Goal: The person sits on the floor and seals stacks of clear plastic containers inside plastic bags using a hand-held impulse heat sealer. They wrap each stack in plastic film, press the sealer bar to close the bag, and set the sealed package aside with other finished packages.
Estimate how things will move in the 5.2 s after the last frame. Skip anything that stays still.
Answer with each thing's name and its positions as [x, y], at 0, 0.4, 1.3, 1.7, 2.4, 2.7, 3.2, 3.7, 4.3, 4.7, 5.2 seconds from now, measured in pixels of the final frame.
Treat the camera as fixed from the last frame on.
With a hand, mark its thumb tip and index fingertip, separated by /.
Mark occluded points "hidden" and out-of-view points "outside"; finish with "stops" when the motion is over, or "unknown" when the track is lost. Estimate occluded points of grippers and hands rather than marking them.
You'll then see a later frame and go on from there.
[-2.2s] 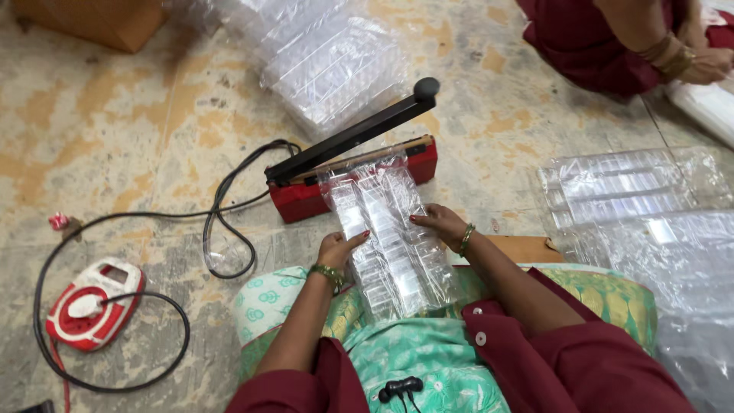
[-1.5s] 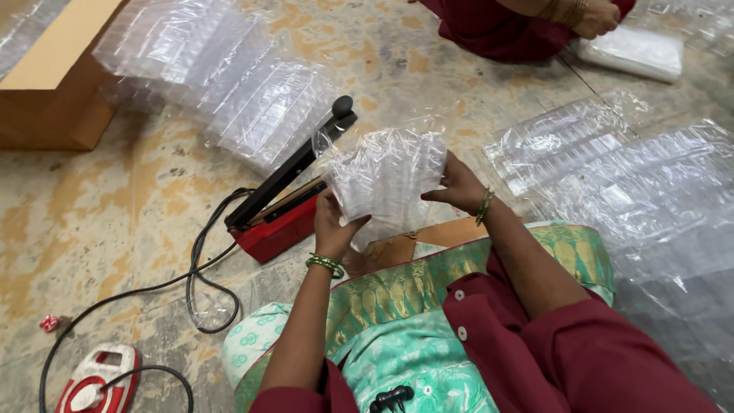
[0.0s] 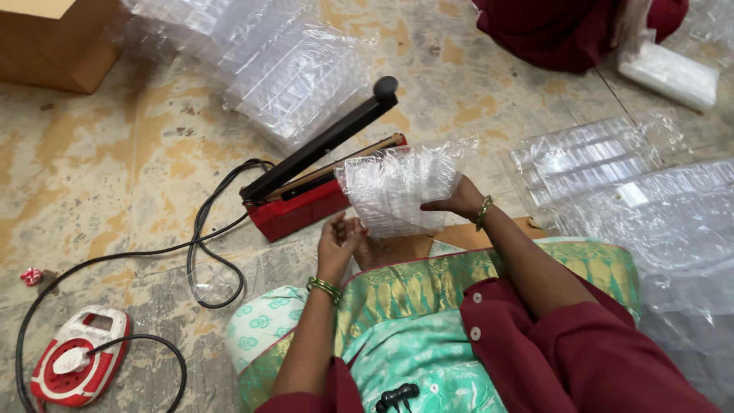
bagged stack of clear containers: [401, 189] [371, 123] [291, 87] stops
bagged stack of clear containers: [585, 161] [585, 161] [585, 161] [585, 161] [570, 178] [572, 185] [493, 174] [492, 170] [492, 135] [465, 204] [468, 233]
left hand: [359, 227]/[345, 211] [370, 224]/[357, 213] [394, 241]/[387, 234] [358, 255]/[354, 247] [375, 273]/[366, 260] [374, 279]/[371, 271] [375, 280]/[372, 275] [379, 271]/[375, 269] [403, 236]/[381, 221] [422, 171]/[410, 147] [426, 202]/[420, 202]
right hand: [422, 210]/[427, 175] [400, 74]/[401, 76] [312, 55]/[321, 56] [537, 181]/[566, 160] [603, 134]/[668, 143] [584, 165]/[634, 166] [514, 160]/[556, 158] [583, 137]/[581, 147] [524, 98]/[536, 109] [515, 165]/[532, 173] [542, 228]/[548, 217]

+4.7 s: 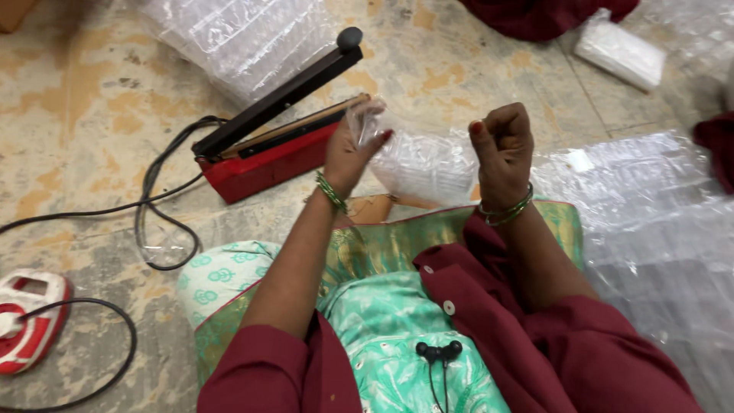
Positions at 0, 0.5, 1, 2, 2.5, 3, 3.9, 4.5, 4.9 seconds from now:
bagged stack of clear containers: [424, 161] [426, 183] [363, 177] [403, 187] [344, 214] [354, 214] [363, 217] [361, 216] [367, 216]
left hand: [386, 132]/[375, 107] [386, 157]/[381, 158] [329, 127]/[317, 131] [324, 100]/[320, 106] [265, 127]/[252, 126] [273, 122]/[267, 124] [279, 131]/[271, 136] [279, 133]/[271, 137] [283, 124]/[272, 129]
right hand: [475, 124]/[490, 133] [496, 186]/[502, 176] [387, 227]/[382, 195] [429, 157]/[420, 164] [368, 187]/[362, 199] [375, 50]/[381, 52] [358, 72]/[371, 88] [352, 79]/[370, 90] [351, 61]/[373, 60]

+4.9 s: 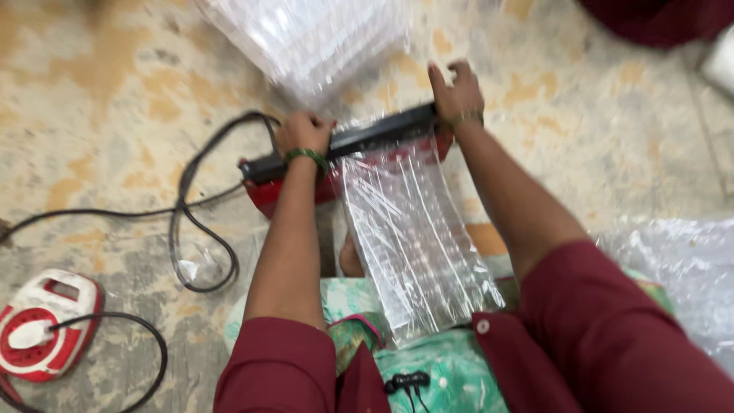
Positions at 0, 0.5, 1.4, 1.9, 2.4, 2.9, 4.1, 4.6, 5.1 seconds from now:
bagged stack of clear containers: [415, 241] [405, 227] outside [321, 20] stops
bagged stack of clear containers: hidden [705, 256] [705, 256] [705, 256] outside outside [557, 303] [511, 261] [554, 266]
left hand: [334, 121]/[320, 125] [326, 132]/[298, 120] [363, 195]/[354, 186] [318, 210]/[316, 198] [286, 209]/[277, 198] [455, 262]/[426, 185] [396, 182]/[389, 181] [408, 151]/[404, 153] unknown
right hand: [426, 59]/[450, 57] [442, 232]/[434, 221] outside [545, 138]/[556, 122] [592, 224]/[613, 212] outside [533, 241]/[531, 167] [462, 229]/[464, 192] [555, 217]/[526, 200]

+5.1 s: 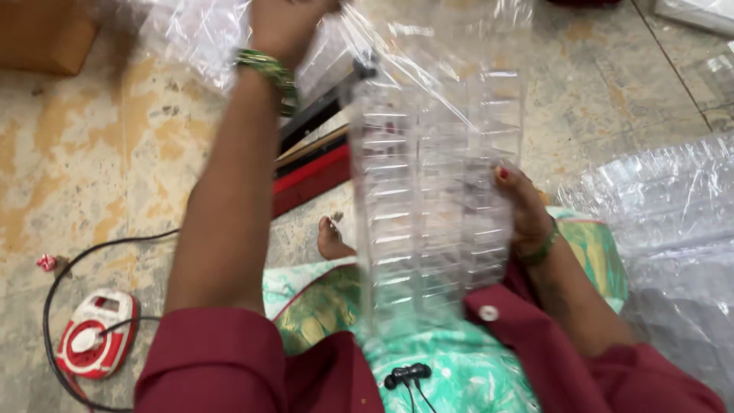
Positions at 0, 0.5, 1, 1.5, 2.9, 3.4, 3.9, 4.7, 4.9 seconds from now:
bagged stack of clear containers: [436, 195] [446, 171] [427, 183] [420, 210] [398, 222] [401, 227] [401, 229] [401, 228] [393, 223]
right hand: [498, 172]/[477, 164] [493, 162]/[487, 162] [471, 156]/[460, 164] [454, 171]/[445, 175] [368, 38]/[400, 51] [395, 72]/[423, 88] [391, 68]/[417, 86] [395, 63]/[420, 75] [419, 137]/[430, 128]

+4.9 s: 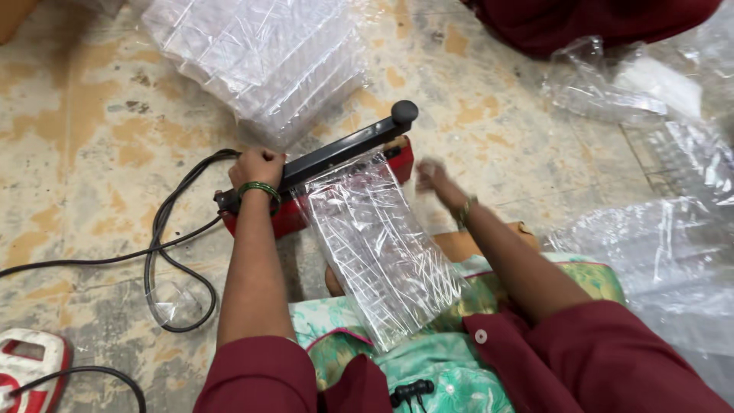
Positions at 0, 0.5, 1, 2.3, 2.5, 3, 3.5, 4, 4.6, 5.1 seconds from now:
bagged stack of clear containers: [378, 252] [398, 243] [408, 195] [268, 63] stops
bagged stack of clear containers: [637, 235] [637, 235] [637, 235] [637, 235] [637, 235] [641, 245] [641, 233] [489, 182] [493, 258] [492, 272]
left hand: [282, 153]/[275, 156] [235, 158]/[230, 156] [381, 285]/[352, 222] [326, 249]/[321, 232] [296, 260]/[294, 244] [258, 257]/[245, 245] [260, 250]/[246, 237] [463, 252]/[410, 192] [396, 201]/[407, 192] [393, 254]/[391, 232]
right hand: [415, 170]/[422, 161] [442, 246]/[430, 227] [487, 237]/[468, 187] [337, 66]/[339, 49] [479, 168]/[476, 151] [522, 250]/[547, 212] [646, 149]/[629, 149] [593, 117]/[571, 105] [522, 210]/[544, 149] [501, 198]/[500, 211]

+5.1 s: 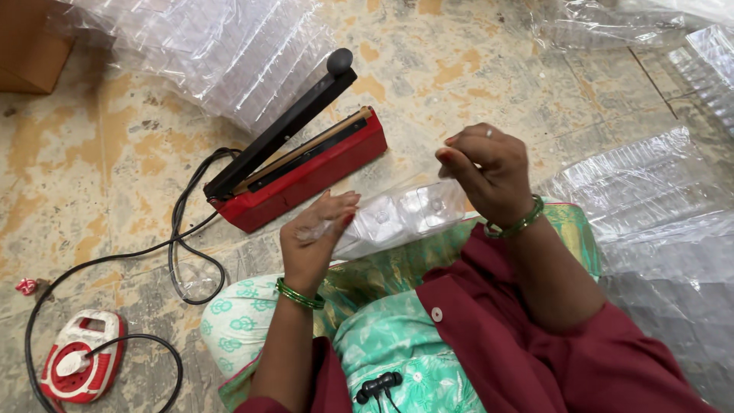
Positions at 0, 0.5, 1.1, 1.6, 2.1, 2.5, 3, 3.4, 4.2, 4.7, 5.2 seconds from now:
bagged stack of clear containers: [401, 216] [404, 207] [406, 213] [385, 212] [386, 207] [394, 202] [397, 202] [413, 209] stops
left hand: [349, 217]/[347, 198] [334, 205]/[359, 195] [332, 202]/[348, 188] [321, 192]/[337, 186] [325, 192]/[348, 185] [333, 195]/[359, 190] [381, 209]/[369, 181] [429, 217]/[403, 174] [419, 233]/[410, 181] [415, 227]/[400, 174] [341, 189]/[342, 182]
right hand: [443, 149]/[446, 163] [444, 202]/[455, 167] [472, 160]/[481, 154] [422, 175]/[429, 161] [424, 179]/[423, 137] [437, 179]/[433, 140] [448, 185]/[433, 147] [429, 190]/[418, 178] [430, 201]/[426, 173] [417, 193]/[413, 165] [521, 102]/[526, 114]

